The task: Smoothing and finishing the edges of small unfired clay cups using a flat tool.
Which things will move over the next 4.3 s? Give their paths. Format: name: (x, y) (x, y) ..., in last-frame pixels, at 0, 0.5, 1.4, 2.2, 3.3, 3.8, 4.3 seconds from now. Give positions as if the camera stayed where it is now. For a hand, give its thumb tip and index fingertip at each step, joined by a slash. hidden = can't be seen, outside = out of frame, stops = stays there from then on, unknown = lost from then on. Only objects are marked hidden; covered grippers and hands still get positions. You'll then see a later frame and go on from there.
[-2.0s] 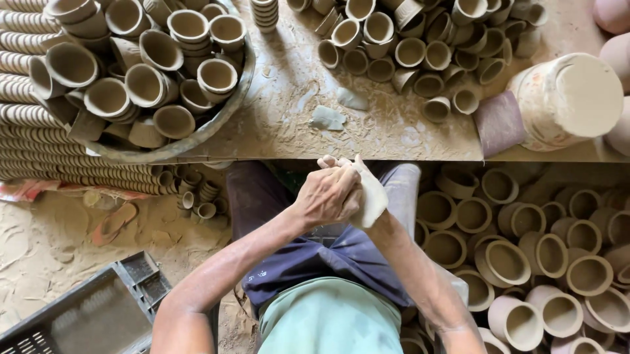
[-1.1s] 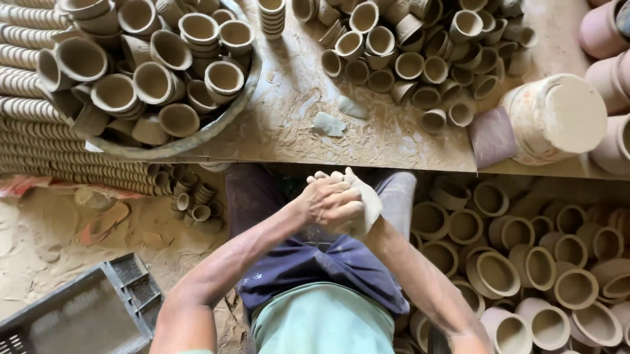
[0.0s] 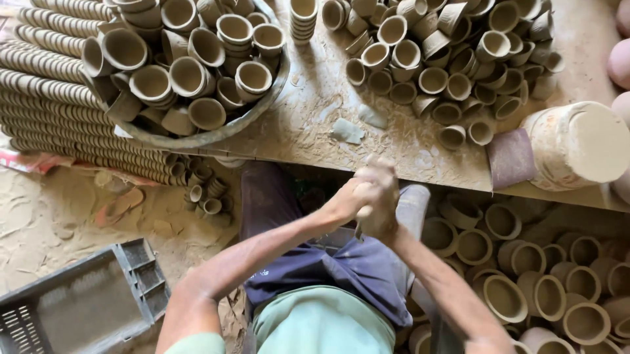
small ribbed clay cup: hidden hidden (363, 197) hidden (370, 196) (350, 175) (370, 209)
flat pale sanding pad: (362, 222) (374, 203) (386, 201) hidden (364, 224) (392, 200) (385, 211)
left hand: (374, 187)/(376, 189) (361, 200)/(364, 190) (363, 180)/(365, 177) (327, 203)/(343, 184) (366, 195)/(372, 187) (348, 156)/(363, 165) (369, 198)/(374, 181)
right hand: (380, 194)/(371, 180) (368, 167)/(346, 173) (398, 165)/(381, 169) (343, 234)/(350, 189) (369, 201)/(366, 164) (411, 155)/(392, 171) (399, 162)/(361, 170)

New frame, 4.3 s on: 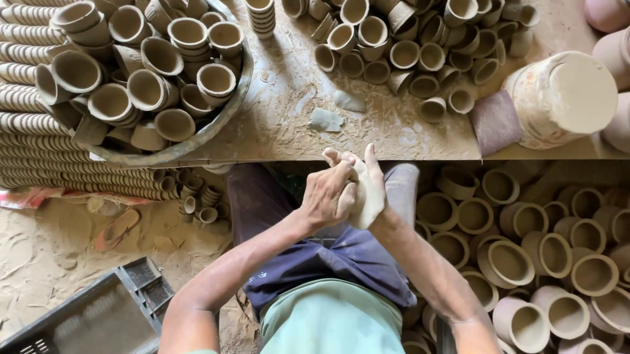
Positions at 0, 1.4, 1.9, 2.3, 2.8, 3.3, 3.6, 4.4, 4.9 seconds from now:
small ribbed clay cup: (351, 195) (348, 186) (313, 155) (317, 165) (324, 163) (327, 186) (337, 191) (318, 171) (333, 171)
flat pale sanding pad: (367, 195) hidden (402, 189) (394, 188) (386, 187) (378, 195) (372, 195) (348, 166) (350, 165)
left hand: (349, 184)/(353, 166) (349, 173)/(353, 167) (308, 136)/(318, 145) (317, 140)/(315, 148) (320, 160)/(330, 166) (316, 169)/(337, 175) (329, 175)/(346, 184) (311, 161)/(325, 159) (338, 174)/(329, 156)
right hand: (375, 144)/(338, 157) (353, 143)/(337, 145) (418, 151)/(393, 156) (407, 153)/(385, 156) (399, 160)/(379, 161) (391, 155)/(370, 156) (383, 153)/(360, 151) (384, 163)/(351, 150) (352, 185)/(344, 162)

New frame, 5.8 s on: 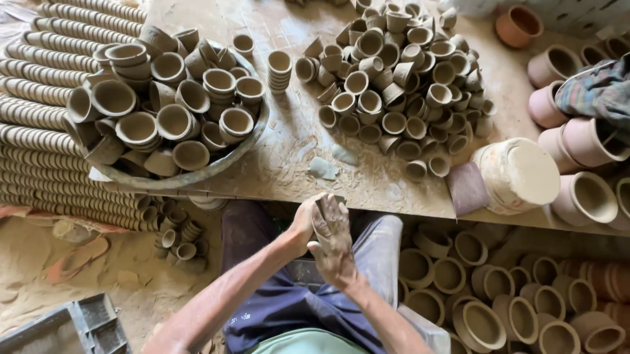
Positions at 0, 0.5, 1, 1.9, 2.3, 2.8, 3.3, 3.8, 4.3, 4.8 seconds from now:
small ribbed clay cup: hidden hidden hidden (345, 208) (347, 211) (347, 208) (351, 208) (352, 206) (350, 211) (359, 217)
flat pale sanding pad: (336, 212) (323, 215) (331, 209) (357, 201) (362, 203) (363, 197) (366, 199) (365, 195) (362, 197) (370, 204)
left hand: (321, 199)/(338, 202) (325, 198)/(336, 204) (326, 189)/(331, 202) (350, 214)/(347, 198) (352, 219)/(347, 196) (349, 218)/(350, 196) (353, 223)/(355, 194) (355, 221)/(354, 192) (353, 219)/(354, 204) (349, 231)/(367, 211)
right hand: (311, 244)/(317, 205) (324, 239)/(323, 198) (338, 210)/(336, 197) (375, 204)/(356, 183) (378, 200)/(358, 181) (339, 210)/(358, 185) (372, 206)/(357, 192) (373, 204)/(357, 183) (367, 210)/(362, 185) (381, 211)/(364, 196)

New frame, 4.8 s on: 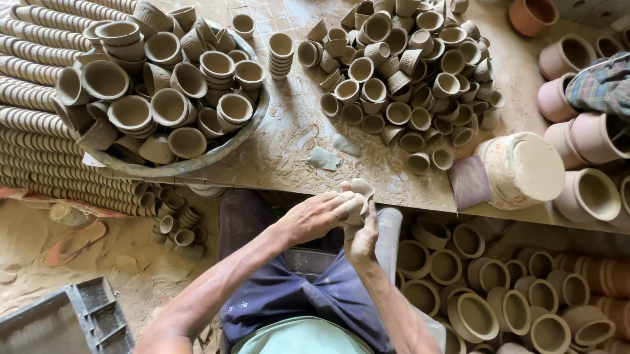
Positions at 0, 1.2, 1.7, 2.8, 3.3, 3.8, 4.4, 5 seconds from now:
small ribbed clay cup: (352, 208) (369, 211) (367, 215) (363, 210) (365, 211) (367, 206) (366, 209) (368, 217)
flat pale sanding pad: (363, 195) (384, 206) (381, 208) (373, 196) (379, 205) (381, 193) (378, 193) (381, 211)
left hand: (342, 223)/(360, 203) (358, 220)/(361, 200) (360, 231)/(364, 197) (350, 225)/(369, 204) (361, 215)/(367, 210) (354, 221)/(366, 198) (352, 226)/(364, 197) (366, 224)/(370, 214)
right hand: (374, 202)/(358, 187) (381, 217)/(374, 184) (386, 222)/(374, 188) (381, 207)/(366, 183) (375, 219)/(371, 186) (387, 209)/(377, 178) (383, 207)/(371, 181) (379, 225)/(377, 191)

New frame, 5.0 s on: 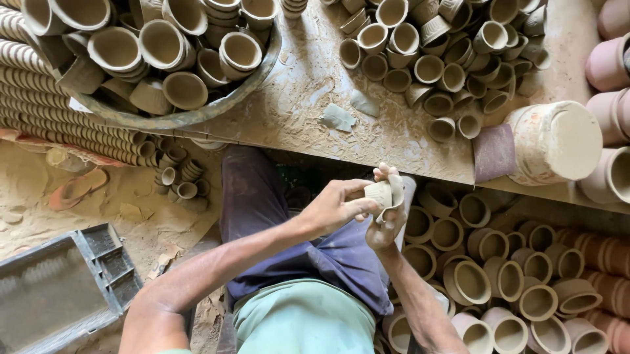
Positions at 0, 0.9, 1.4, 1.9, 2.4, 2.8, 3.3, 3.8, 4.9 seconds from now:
small ribbed clay cup: (379, 196) (375, 192) (361, 172) (359, 165) (356, 165) (365, 185) (369, 192) (362, 168) (357, 167)
flat pale sanding pad: (395, 192) (392, 178) (387, 173) (381, 176) (383, 173) (373, 171) (379, 167) (380, 174) (372, 175)
left hand: (376, 205)/(381, 193) (369, 206)/(374, 173) (362, 186)/(361, 144) (349, 162)/(363, 170) (351, 179)/(360, 171) (351, 193)/(368, 184) (352, 196)/(360, 193) (352, 169)/(365, 167) (356, 180)/(365, 174)
right hand: (391, 207)/(392, 169) (395, 193)/(386, 159) (408, 169)/(384, 146) (388, 195)/(374, 162) (391, 180)/(379, 162) (401, 172)/(372, 150) (409, 168)/(380, 149) (405, 176)/(378, 154) (366, 191)/(380, 153)

